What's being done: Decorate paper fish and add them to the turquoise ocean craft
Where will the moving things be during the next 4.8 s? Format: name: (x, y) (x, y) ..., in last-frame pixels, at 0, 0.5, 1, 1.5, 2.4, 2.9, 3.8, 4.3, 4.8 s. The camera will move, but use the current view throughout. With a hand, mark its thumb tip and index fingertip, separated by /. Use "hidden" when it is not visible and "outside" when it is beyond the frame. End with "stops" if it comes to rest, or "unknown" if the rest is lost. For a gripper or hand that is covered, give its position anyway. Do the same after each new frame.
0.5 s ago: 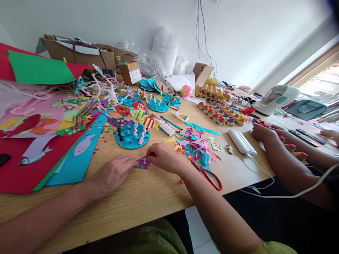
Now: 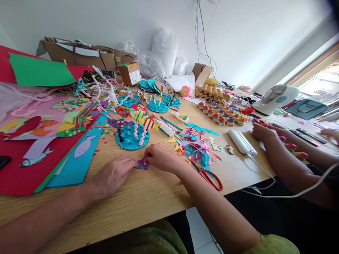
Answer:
small green paper dot: hidden hidden hidden hidden hidden hidden (131, 158) (125, 156) (140, 161)
left hand: (131, 167)/(138, 170) (130, 166)/(139, 170) (126, 160)/(135, 163) (96, 132)/(100, 133) (100, 135)/(101, 139) (106, 132)/(102, 133) (133, 157)/(130, 161) (126, 153)/(123, 157) (139, 160)/(138, 163)
right hand: (148, 159)/(144, 161) (149, 157)/(145, 160) (156, 163)/(153, 165) (159, 178)/(155, 180) (159, 179)/(155, 183) (159, 179)/(155, 182) (158, 171)/(156, 175) (150, 170)/(148, 174) (142, 163)/(140, 166)

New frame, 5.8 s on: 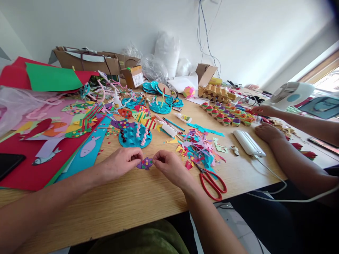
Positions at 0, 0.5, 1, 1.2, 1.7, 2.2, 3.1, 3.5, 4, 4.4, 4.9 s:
left hand: (142, 161)/(143, 164) (133, 165)/(141, 169) (132, 166)/(141, 170) (131, 166)/(141, 169) (132, 165)/(141, 170) (132, 165)/(141, 169) (132, 165)/(141, 170) (131, 165)/(141, 169) (132, 165)/(141, 170) (134, 162)/(139, 164) (135, 162)/(143, 156)
right hand: (155, 162)/(151, 165) (155, 163)/(151, 165) (154, 162)/(151, 165) (154, 162)/(151, 165) (154, 163)/(152, 164) (153, 163)/(149, 165) (154, 160)/(150, 162) (153, 161)/(148, 163) (153, 160)/(149, 163) (152, 164)/(149, 165) (144, 159)/(141, 160)

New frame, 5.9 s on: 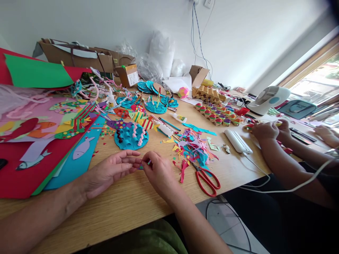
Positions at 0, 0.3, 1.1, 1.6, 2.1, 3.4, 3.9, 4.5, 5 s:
left hand: (136, 164)/(140, 155) (138, 166)/(141, 158) (136, 166)/(138, 169) (131, 165)/(137, 168) (133, 167)/(139, 168) (133, 166)/(138, 168) (131, 165)/(138, 168) (132, 164)/(138, 167) (127, 158)/(133, 159)
right hand: (144, 162)/(142, 164) (144, 165)/(140, 166) (140, 166)/(137, 168) (153, 158)/(151, 161) (150, 160)/(149, 161) (151, 158)/(147, 162) (151, 158)/(148, 161) (162, 158)/(159, 161) (157, 182)/(159, 189)

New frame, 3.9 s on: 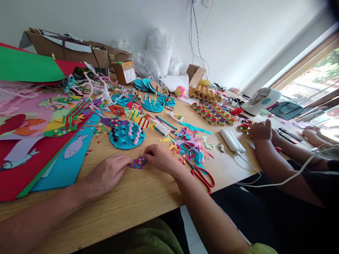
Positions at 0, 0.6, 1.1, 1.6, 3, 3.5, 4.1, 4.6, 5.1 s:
small green paper dot: hidden hidden hidden hidden hidden hidden hidden (123, 160) (139, 162)
left hand: (127, 164)/(133, 167) (127, 163)/(133, 166) (122, 157)/(128, 158) (119, 154)/(123, 156) (105, 128)/(103, 126) (107, 128)/(107, 124) (101, 123)/(97, 125) (125, 159)/(121, 161) (141, 161)/(138, 165)
right hand: (147, 157)/(144, 160) (158, 157)/(155, 160) (153, 181)/(155, 188) (155, 181)/(154, 188) (151, 187)/(148, 193) (152, 188)/(148, 195) (151, 188)/(148, 193) (145, 177)/(144, 182) (141, 164)/(139, 167)

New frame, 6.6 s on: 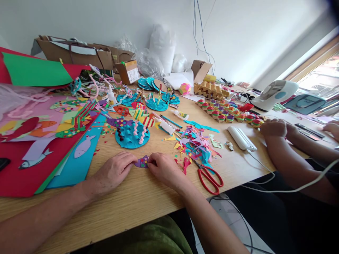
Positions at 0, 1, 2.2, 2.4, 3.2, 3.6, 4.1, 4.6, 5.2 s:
right hand: (151, 163)/(148, 166) (152, 164)/(146, 164) (151, 164)/(145, 166) (152, 163)/(145, 164) (152, 161)/(144, 161) (152, 162)/(143, 162) (151, 162)/(142, 162) (153, 162)/(145, 162) (153, 163)/(145, 163)

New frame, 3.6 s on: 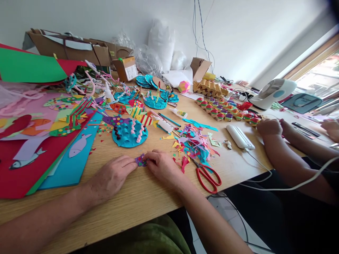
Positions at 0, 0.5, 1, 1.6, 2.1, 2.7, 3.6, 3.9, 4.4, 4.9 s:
left hand: (128, 166)/(139, 169) (126, 166)/(139, 169) (125, 167)/(139, 168) (126, 167)/(140, 168) (126, 167)/(139, 168) (127, 157)/(133, 158) (129, 162)/(136, 156) (130, 161)/(136, 155) (130, 160)/(137, 155) (129, 160)/(127, 160)
right hand: (149, 161)/(140, 161) (149, 161)/(140, 161) (150, 161)/(142, 161) (151, 162)/(143, 163) (150, 163)/(143, 164) (160, 154)/(155, 152) (155, 153)/(151, 154) (156, 154)/(152, 156) (159, 157)/(155, 159) (155, 161)/(150, 162)

